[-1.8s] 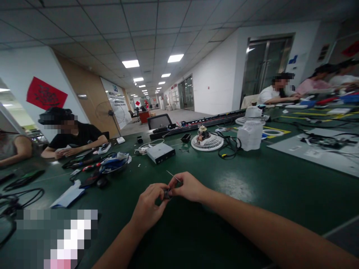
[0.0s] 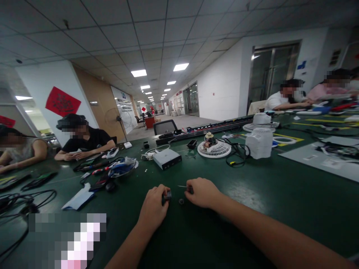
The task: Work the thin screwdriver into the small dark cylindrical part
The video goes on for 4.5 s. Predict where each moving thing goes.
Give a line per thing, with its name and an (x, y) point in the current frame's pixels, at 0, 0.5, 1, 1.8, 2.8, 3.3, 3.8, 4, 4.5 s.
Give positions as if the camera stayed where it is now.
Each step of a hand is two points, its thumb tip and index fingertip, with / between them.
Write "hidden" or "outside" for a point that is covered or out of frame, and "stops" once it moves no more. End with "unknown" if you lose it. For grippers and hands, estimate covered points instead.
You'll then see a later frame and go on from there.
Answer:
small dark cylindrical part: (167, 197) (164, 197) (168, 201) (170, 198) (171, 203) (172, 201) stops
small dark ring cap: (181, 201) (178, 200) (175, 198) (174, 197) (178, 200) stops
left hand: (164, 201)/(167, 197) (166, 199)/(165, 196) (172, 204)/(169, 204) (173, 204)/(168, 205) (175, 206)/(171, 206) stops
right hand: (186, 192)/(189, 193) (180, 193)/(179, 195) (177, 198)/(178, 193) (175, 198)/(178, 197) (179, 198)/(177, 194) (178, 198)/(175, 193) (178, 199)/(175, 192) stops

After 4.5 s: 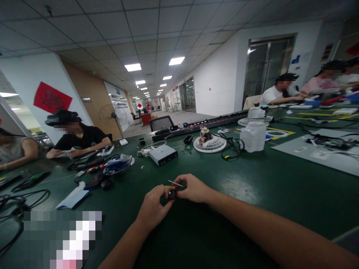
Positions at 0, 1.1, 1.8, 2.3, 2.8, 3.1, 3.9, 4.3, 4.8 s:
small dark cylindrical part: (169, 195) (168, 195) (160, 191) (162, 189) (165, 196) (168, 199) (160, 192) (164, 193) (165, 195)
small dark ring cap: (174, 194) (174, 193) (173, 193) (173, 192) (172, 192) (175, 198) (165, 189) (169, 191) (170, 192)
left hand: (171, 200)/(169, 199) (168, 199)/(168, 198) (158, 195)/(162, 190) (164, 192)/(165, 183) (170, 198)/(172, 187) (171, 202)/(175, 195) (161, 194)/(161, 191) (164, 196)/(166, 192) (165, 199)/(167, 194)
right hand: (176, 195)/(173, 188) (178, 188)/(175, 186) (175, 197)/(175, 189) (174, 183)/(171, 185) (174, 189)/(174, 185) (176, 195)/(176, 191) (180, 182)/(176, 180) (181, 189)/(175, 189) (181, 188)/(176, 188)

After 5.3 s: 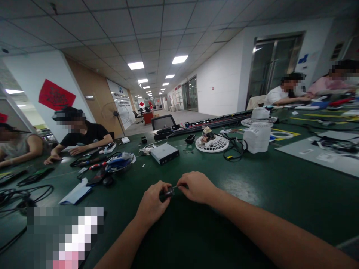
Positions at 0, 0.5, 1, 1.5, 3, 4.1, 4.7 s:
small dark cylindrical part: (167, 194) (167, 195) (164, 193) (166, 193) (164, 190) (158, 190) (166, 191)
small dark ring cap: (172, 192) (175, 192) (181, 198) (174, 190) (170, 188) hidden (171, 188)
left hand: (167, 197)/(168, 192) (167, 199)/(169, 195) (165, 196)/(166, 189) (169, 196)/(168, 191) (165, 194)/(163, 194) (160, 191)/(160, 189) (169, 196)/(166, 195)
right hand: (180, 188)/(177, 188) (182, 190)/(178, 191) (178, 196)/(182, 189) (176, 189)/(173, 189) (181, 184)/(178, 183) (176, 193)/(176, 186) (174, 186)/(172, 187)

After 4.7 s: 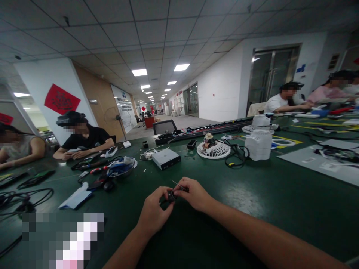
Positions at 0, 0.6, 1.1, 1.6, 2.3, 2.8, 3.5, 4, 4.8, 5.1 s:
thin screwdriver with dark handle: (181, 186) (181, 190) (185, 189) (182, 188) (183, 185) (183, 194) (183, 194) (183, 189) (184, 194) (186, 192)
small dark cylindrical part: (168, 198) (170, 202) (165, 199) (163, 198) (168, 199) (170, 202) (172, 205) (171, 200) stops
small dark ring cap: (173, 194) (174, 201) (170, 196) (174, 197) (174, 195) (175, 201) (179, 203) (175, 199) (175, 198) (179, 198)
left hand: (171, 203)/(167, 202) (172, 207)/(169, 208) (166, 200)/(165, 195) (162, 200)/(163, 195) (171, 203)/(169, 201) (173, 207)/(169, 207) (176, 211)/(171, 209) (171, 205)/(169, 206) (168, 205)/(168, 203) (168, 205)/(170, 203)
right hand: (176, 193)/(173, 194) (176, 202)/(177, 199) (186, 191)/(182, 190) (180, 194)/(180, 193) (175, 195)/(174, 194) (176, 201)/(177, 197) (180, 207)/(180, 201) (175, 200)/(177, 197) (184, 197)/(179, 197) (186, 196)/(185, 196)

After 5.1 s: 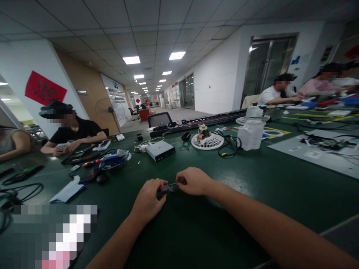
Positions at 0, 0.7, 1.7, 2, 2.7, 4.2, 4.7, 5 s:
thin screwdriver with dark handle: (179, 182) (179, 176) (179, 176) (180, 170) (177, 180) (175, 182) (177, 183) (176, 180)
right hand: (179, 185)/(179, 185) (173, 185)/(173, 184) (171, 187)/(169, 186) (171, 188)/(172, 183) (171, 189)/(170, 188) stops

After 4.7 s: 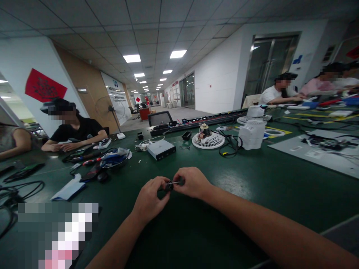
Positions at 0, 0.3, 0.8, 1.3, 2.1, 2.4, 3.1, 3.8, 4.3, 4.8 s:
thin screwdriver with dark handle: (178, 182) (177, 179) (178, 178) (178, 181) (179, 182) (179, 183) (175, 190) (178, 174) (177, 178) (177, 181)
small dark cylindrical part: (166, 188) (165, 188) (165, 189) (161, 189) (163, 190) (164, 190) (155, 184) (164, 188) stops
left hand: (166, 193)/(166, 190) (165, 193)/(162, 193) (166, 194)/(164, 195) (161, 191)/(161, 189) (162, 193)/(163, 191) (163, 194)/(164, 192) (157, 187)/(157, 181) (168, 191)/(168, 181) (168, 194)/(169, 177) (168, 195)/(169, 178)
right hand: (174, 186)/(174, 184) (172, 186)/(172, 185) (170, 189)/(171, 185) (176, 184)/(173, 183) (178, 185)/(175, 186) (178, 187)/(175, 187) (173, 196)/(173, 193) (172, 183)/(168, 176) (173, 186)/(170, 185) (173, 188)/(174, 184)

